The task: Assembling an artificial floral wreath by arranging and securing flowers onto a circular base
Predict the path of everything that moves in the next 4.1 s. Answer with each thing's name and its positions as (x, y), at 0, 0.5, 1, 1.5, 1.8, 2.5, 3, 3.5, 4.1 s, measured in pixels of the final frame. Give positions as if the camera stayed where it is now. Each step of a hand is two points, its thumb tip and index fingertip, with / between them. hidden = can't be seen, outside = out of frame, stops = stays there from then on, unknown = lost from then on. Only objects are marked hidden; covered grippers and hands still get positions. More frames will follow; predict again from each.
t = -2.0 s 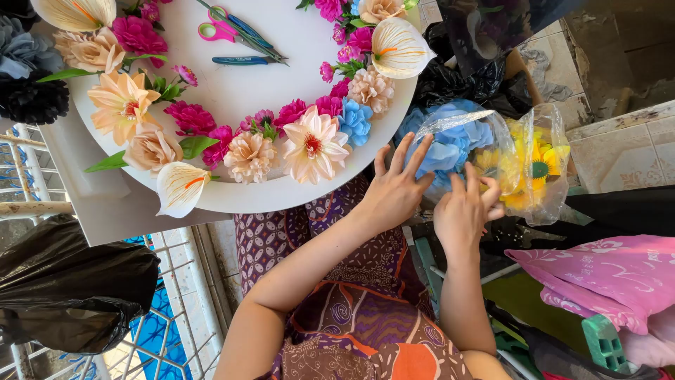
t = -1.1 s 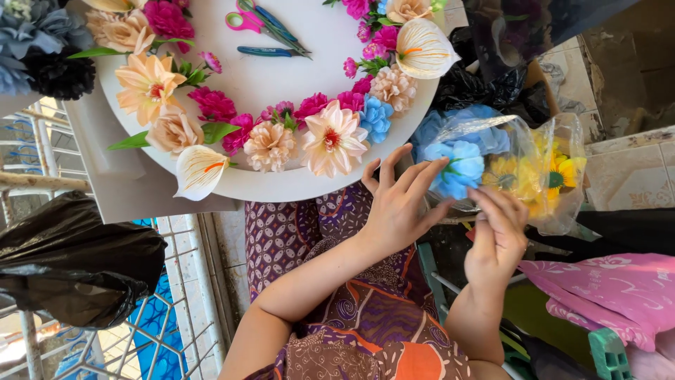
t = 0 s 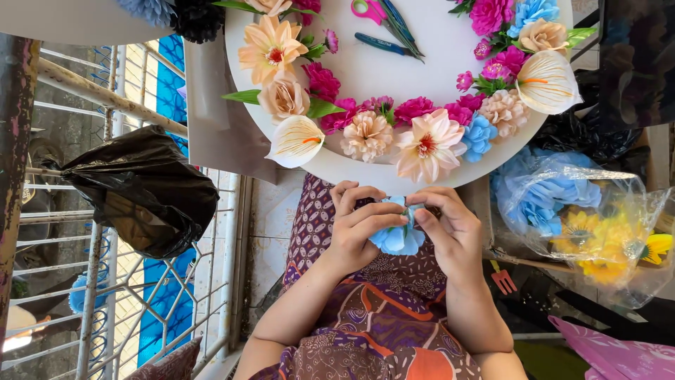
light blue fabric flower: (398, 229) (387, 236) (374, 212) (319, 193) (317, 191) (325, 189) (327, 190) (307, 171) (340, 149)
ruffled peach carnation: (367, 136) (367, 136) (367, 136) (367, 136) (367, 136) (384, 143) stops
left hand: (389, 210)/(410, 221) (395, 219)/(398, 223) (373, 210)/(379, 201) (322, 189)/(324, 188) (317, 186)/(320, 184) (324, 186)/(327, 183) (329, 184)/(333, 183) (307, 172)/(312, 177) (335, 151)/(338, 150)
right hand: (415, 210)/(409, 202) (401, 211)/(407, 212) (406, 187)/(395, 187) (360, 152)/(360, 137) (370, 142)/(361, 137) (391, 150)/(381, 153) (385, 155)/(376, 160) (375, 170)/(376, 164) (380, 166)/(375, 160)

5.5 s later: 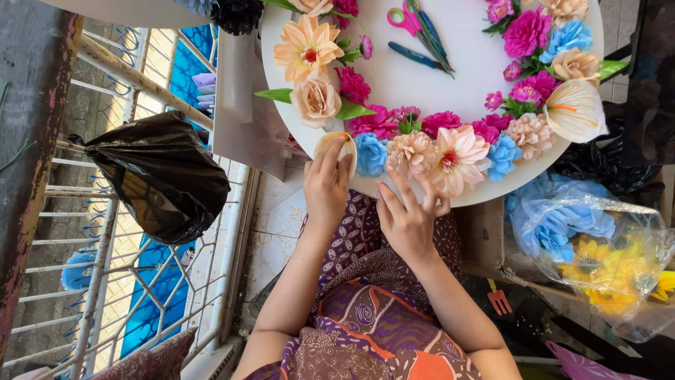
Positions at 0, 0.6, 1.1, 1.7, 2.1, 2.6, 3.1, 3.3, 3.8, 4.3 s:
round white wreath base: (430, 68) (430, 68) (430, 68) (430, 68) (427, 57) (423, 53) (427, 55) (428, 55) (427, 57) (433, 60)
light blue fabric flower: (369, 154) (369, 154) (369, 154) (369, 154) (369, 154) (395, 156) (415, 162) (415, 162) (461, 162) (466, 156)
ruffled peach carnation: (410, 153) (410, 153) (410, 153) (410, 153) (410, 153) (436, 146) (456, 149) (456, 149) (497, 138) (501, 138)
cream anthurium lily: (335, 151) (326, 152) (345, 145) (324, 145) (324, 145) (351, 160) (375, 174) (375, 174) (428, 186) (426, 178)
peach rose with green leaves: (315, 100) (315, 100) (315, 100) (315, 100) (315, 100) (330, 113) (347, 130) (347, 130) (388, 150) (390, 150)
peach dahlia with red center: (307, 51) (307, 51) (307, 51) (307, 51) (307, 51) (310, 68) (321, 85) (321, 85) (347, 114) (352, 117)
peach double rose sprig: hidden hidden hidden hidden hidden (295, 7) (298, 27) (298, 27) (309, 67) (314, 71)
left hand: (348, 153)/(344, 136) (333, 139)/(331, 138) (359, 132)/(358, 131) (281, 134)/(268, 132) (301, 131)/(304, 132) (324, 150)/(325, 153) (326, 145)/(327, 153) (328, 149)/(327, 156) (377, 174)/(368, 176) (361, 179)/(372, 169)
right hand: (382, 190)/(379, 182) (386, 188)/(380, 183) (385, 189)/(380, 184) (428, 203)/(488, 201) (429, 196)/(491, 193) (458, 187)/(523, 177) (414, 202)/(465, 194) (403, 206)/(463, 194) (444, 193)/(510, 179) (388, 208)/(406, 185)

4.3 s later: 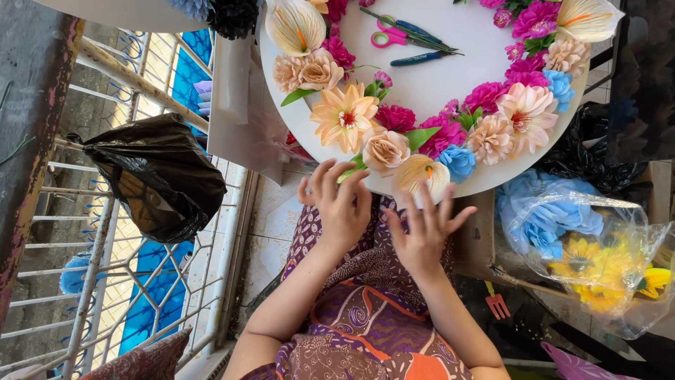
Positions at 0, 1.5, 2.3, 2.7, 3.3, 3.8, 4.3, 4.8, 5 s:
cream anthurium lily: (421, 179) (451, 181) (447, 184) (449, 184) (453, 187) (445, 187) (455, 188) stops
peach rose with green leaves: (386, 152) (409, 156) stops
left hand: (359, 180)/(369, 169) (405, 167)/(411, 171) (409, 167)/(407, 161) (415, 168)/(414, 144) (403, 174)/(406, 157) (377, 160)/(385, 139) (346, 142)/(348, 117) (347, 124)/(353, 121) (333, 151)/(347, 116)
right hand: (384, 209)/(402, 186) (448, 195)/(443, 193) (420, 200)/(436, 186) (414, 204)/(438, 178) (459, 202)/(465, 189) (463, 200)/(474, 184) (461, 201)/(468, 188) (462, 201)/(469, 189) (471, 202)/(479, 191)

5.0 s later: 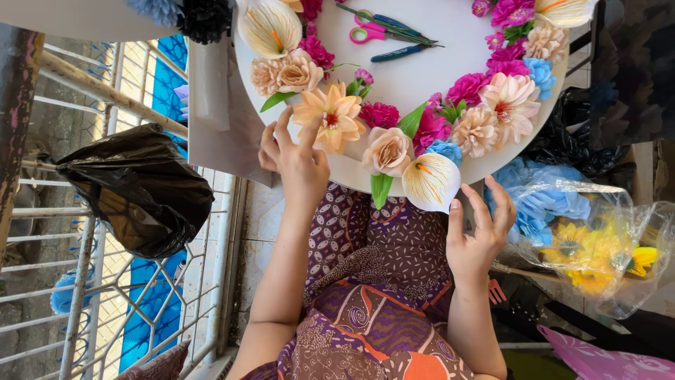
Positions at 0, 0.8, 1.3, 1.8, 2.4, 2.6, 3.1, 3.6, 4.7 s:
light blue fabric flower: hidden (562, 226) (582, 224) (552, 207) (449, 239) (421, 225) (326, 157) (360, 142) (352, 146)
left hand: (312, 153)/(322, 117) (517, 227)/(534, 224) (513, 233)/(531, 221) (534, 234)/(526, 223) (433, 220)/(445, 218) (401, 226)/(412, 207) (327, 156)/(329, 155) (356, 142)/(351, 144) (319, 164)/(322, 130)
right hand: (454, 198)/(461, 185) (529, 249)/(533, 256) (584, 247)/(577, 236) (557, 251)/(563, 233) (442, 243)/(452, 224) (412, 232)/(421, 223) (382, 167)/(378, 156) (376, 169)/(383, 166) (356, 173)/(370, 163)

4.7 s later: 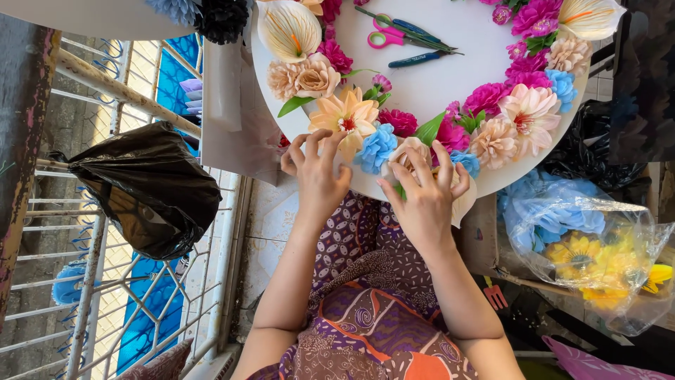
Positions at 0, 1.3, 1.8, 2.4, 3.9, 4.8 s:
left hand: (340, 167)/(346, 132) (356, 135)/(353, 123) (350, 145)/(352, 125) (325, 163)/(353, 147) (299, 155)/(291, 138) (339, 172)/(349, 163)
right hand: (379, 177)/(393, 167) (391, 167)/(394, 121) (387, 161)/(387, 139) (380, 170)/(389, 158) (485, 195)/(518, 164) (445, 208)/(498, 191)

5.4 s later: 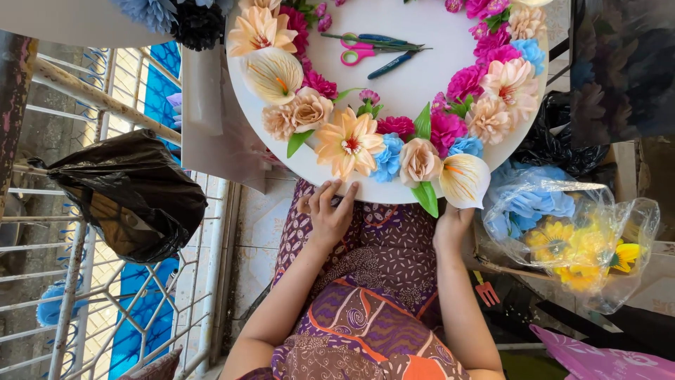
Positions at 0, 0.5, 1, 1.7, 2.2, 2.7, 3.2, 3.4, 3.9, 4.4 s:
light blue fabric flower: (466, 148) (473, 148) (503, 124) (497, 85) stops
light blue fabric flower: (387, 156) (393, 157) (433, 153) (439, 125) stops
ruffled peach carnation: (489, 118) (496, 120) (517, 89) (505, 53) stops
cream anthurium lily: (464, 180) (471, 182) (509, 159) (499, 107) stops
peach rose with green leaves: (419, 161) (426, 161) (466, 149) (470, 120) stops
peach dahlia with red center: (349, 144) (355, 143) (392, 149) (403, 134) stops
peach double rose sprig: (297, 114) (305, 113) (336, 134) (344, 130) (344, 130) (344, 130) (357, 125) (358, 122) (365, 125) (365, 128)
left hand: (351, 192)/(359, 182) (307, 161)/(311, 152) (351, 183)/(354, 173) (341, 182)/(346, 172) (363, 188)/(344, 167) (359, 165)/(364, 167) (364, 147)/(364, 132) (379, 143)/(375, 128) (371, 139)/(376, 132) (375, 135)/(375, 141)
right hand: (452, 195)/(468, 181) (386, 219)/(430, 199) (421, 200)/(474, 184) (394, 206)/(450, 187) (399, 197)/(445, 168) (377, 186)/(376, 163) (395, 184)/(410, 160) (394, 188)/(407, 164) (383, 191)/(393, 166) (370, 190)/(370, 175)

